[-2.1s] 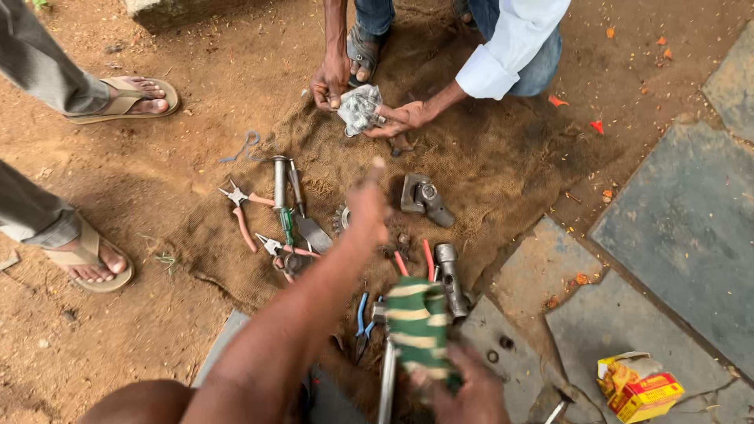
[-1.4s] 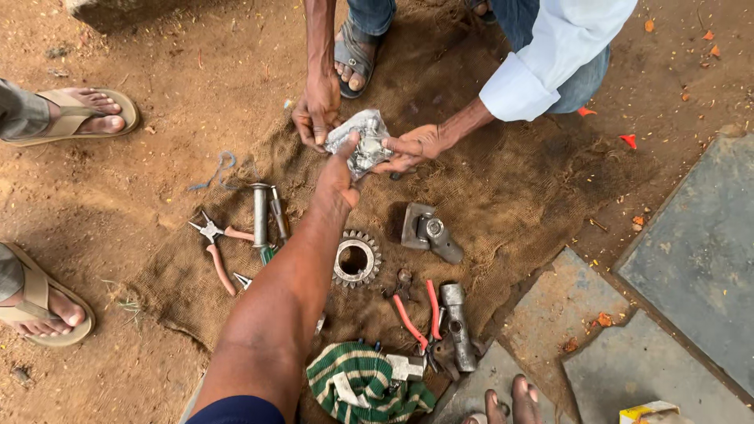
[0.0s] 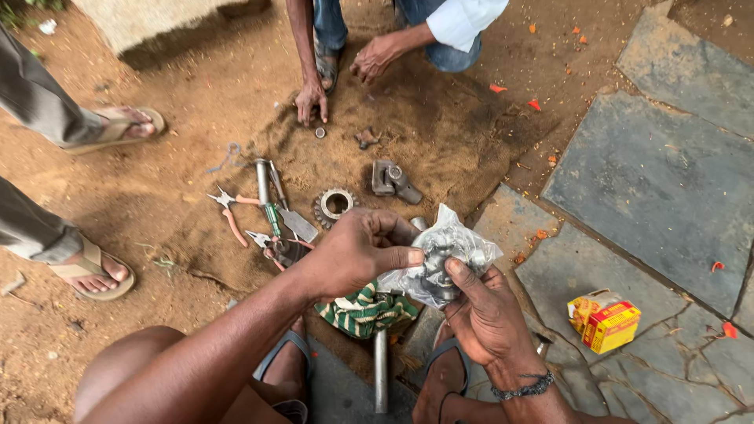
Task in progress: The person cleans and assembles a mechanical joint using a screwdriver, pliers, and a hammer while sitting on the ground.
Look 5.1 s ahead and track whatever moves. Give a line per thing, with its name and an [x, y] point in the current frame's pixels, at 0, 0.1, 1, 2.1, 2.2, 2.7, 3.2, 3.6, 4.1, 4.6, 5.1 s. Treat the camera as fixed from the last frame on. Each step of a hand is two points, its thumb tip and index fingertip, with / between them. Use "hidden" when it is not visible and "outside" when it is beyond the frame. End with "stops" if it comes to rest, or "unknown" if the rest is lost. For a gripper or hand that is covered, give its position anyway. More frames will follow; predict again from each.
clear plastic bag: [441, 259] [437, 259] [422, 272] [419, 273] [419, 274] [415, 273] [416, 262] [412, 260] [418, 273] [410, 267] [416, 263]
steel universal joint cross: [441, 264] [437, 263] [425, 276] [421, 276] [421, 277] [419, 276] [418, 266] [415, 263] [418, 276] [411, 269] [417, 266]
left hand: [417, 256]/[413, 249] [414, 255]/[410, 251] [411, 257]/[414, 256] [401, 249]/[402, 244] [400, 250]/[401, 245] [398, 244]/[397, 248] [396, 243]/[396, 248] [396, 244]/[393, 244] [412, 268]/[412, 260] [399, 246]/[402, 245] [398, 256]/[401, 256]
right hand: [456, 264]/[446, 253] [451, 264]/[441, 253] [440, 268]/[429, 261] [443, 266]/[433, 262] [442, 267]/[433, 262] [441, 265]/[431, 261] [451, 259]/[433, 253] [438, 271]/[430, 256] [437, 289]/[427, 271] [442, 280]/[429, 269] [444, 277]/[436, 263]

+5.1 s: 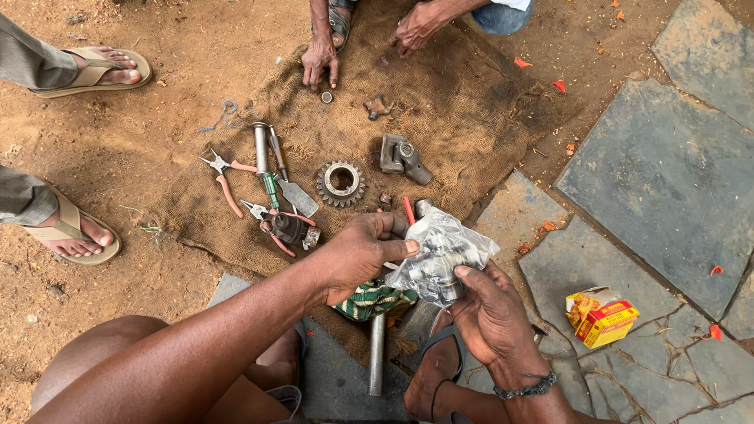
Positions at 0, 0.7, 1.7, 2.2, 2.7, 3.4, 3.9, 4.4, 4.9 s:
clear plastic bag: [442, 257] [447, 275] [461, 280] [464, 278] [446, 269] [407, 233] [419, 244] [422, 251] [437, 253]
steel universal joint cross: [442, 260] [448, 280] [463, 283] [465, 280] [448, 272] [410, 237] [421, 248] [424, 255] [440, 260]
left hand: [419, 245]/[420, 243] [423, 248]/[419, 249] [438, 255]/[429, 257] [433, 252]/[424, 254] [445, 301]/[409, 252] [425, 266]/[400, 228] [395, 236]/[391, 226] [392, 236]/[390, 235] [413, 259]/[409, 251]
right hand: [464, 270]/[455, 253] [466, 272]/[454, 254] [498, 249]/[474, 242] [513, 250]/[476, 236] [488, 240]/[463, 238] [460, 240]/[425, 223] [443, 252]/[428, 231] [432, 262]/[426, 245] [447, 258]/[440, 245]

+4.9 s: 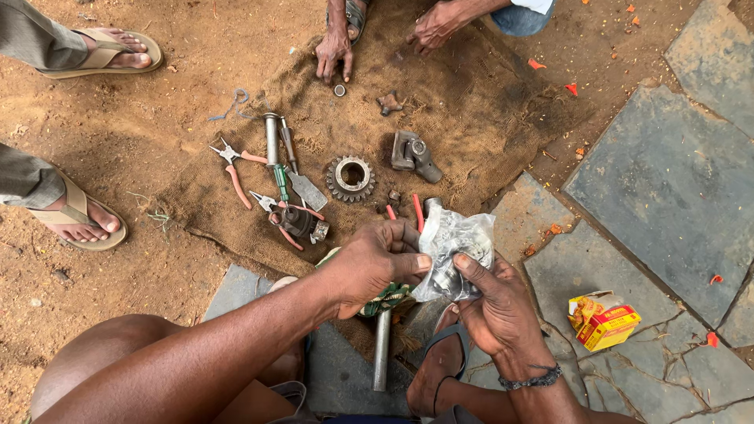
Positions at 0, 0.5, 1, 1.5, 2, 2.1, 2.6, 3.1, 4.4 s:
clear plastic bag: [454, 253] [460, 250] [466, 243] [469, 252] [464, 255] [470, 246] [470, 241] [474, 240] [468, 244]
steel universal joint cross: [457, 260] [466, 260] [474, 252] [482, 256] [478, 262] [485, 257] [484, 250] stops
left hand: [431, 259]/[425, 250] [433, 273]/[431, 250] [428, 259]/[426, 232] [435, 246]/[437, 230] [431, 234]/[427, 236] [427, 227]/[423, 231] [433, 256]/[433, 225] [436, 252]/[444, 231] [427, 218]/[425, 223]
right hand: [464, 259]/[456, 246] [468, 260]/[458, 244] [468, 259]/[472, 236] [481, 265]/[480, 238] [477, 255]/[480, 237] [485, 249]/[489, 232] [479, 260]/[481, 235] stops

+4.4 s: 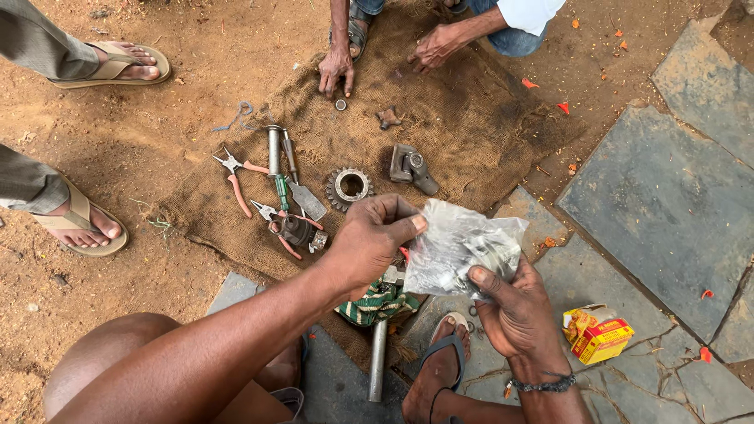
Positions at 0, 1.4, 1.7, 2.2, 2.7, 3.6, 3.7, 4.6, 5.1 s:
clear plastic bag: [464, 250] [456, 254] [452, 255] [455, 255] [461, 254] [455, 240] [452, 238] [416, 238] [415, 244]
steel universal joint cross: [485, 257] [463, 265] [461, 266] [471, 266] [478, 265] [463, 248] [458, 248] [427, 244] [410, 242]
left hand: [425, 224]/[422, 229] [432, 251]/[432, 240] [425, 248]/[416, 240] [402, 237]/[402, 227] [424, 262]/[422, 249] [428, 256]/[428, 247] [432, 260]/[430, 251] [413, 266]/[417, 249] [397, 254]/[406, 241]
right hand: [477, 270]/[482, 241] [485, 249]/[472, 243] [482, 249]/[473, 243] [490, 250]/[478, 240] [497, 250]/[483, 240] [485, 233]/[471, 226] [479, 236]/[468, 231] [427, 248]/[426, 240] [429, 261]/[436, 241]

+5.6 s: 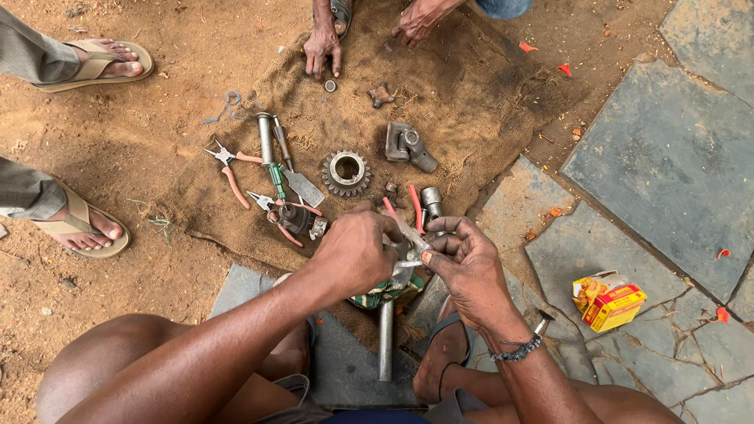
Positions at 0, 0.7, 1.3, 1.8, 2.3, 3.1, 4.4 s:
clear plastic bag: [406, 250] [435, 241] [447, 237] [441, 236] [452, 229] [440, 204] [510, 202]
steel universal joint cross: [416, 239] [434, 248] [449, 242] [441, 242] [445, 236] [415, 211] [413, 214]
left hand: [387, 255]/[394, 246] [419, 228]/[430, 207] [424, 214]/[444, 206] [434, 224]/[442, 207] [425, 211]/[453, 201] [410, 198]/[402, 178] [408, 192]/[417, 186]
right hand: [425, 256]/[430, 229] [462, 236]/[459, 213] [489, 244]/[478, 224] [485, 227]/[473, 214] [516, 207]/[504, 198] [446, 232]/[441, 210] [546, 211]/[528, 187]

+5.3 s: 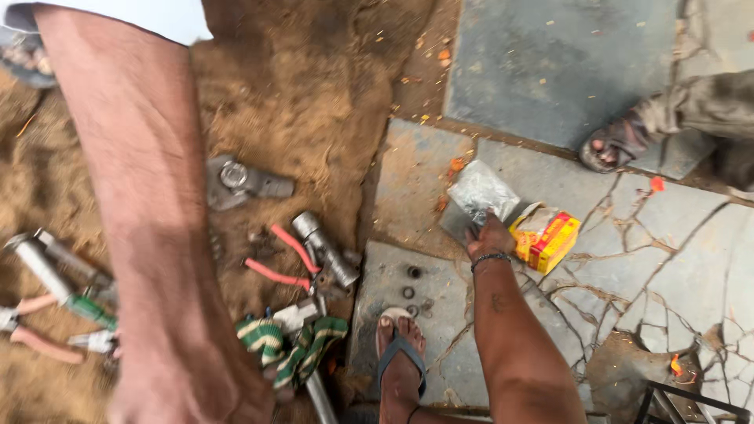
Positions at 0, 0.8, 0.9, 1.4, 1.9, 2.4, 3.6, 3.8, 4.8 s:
clear plastic bag: [483, 194] [407, 299] stops
dull worn bearing cap: [8, 219] [8, 219] [8, 219] [8, 219] [8, 219] hidden [217, 373] [219, 369] [226, 379]
left hand: [230, 329]/[250, 315] outside/[67, 420] outside outside outside outside outside outside outside
right hand: [493, 210]/[485, 211] [202, 317]/[172, 309] [183, 318]/[140, 321] [108, 212]/[48, 197] [106, 211]/[57, 172] [189, 202]/[146, 193] outside outside/[187, 417] outside

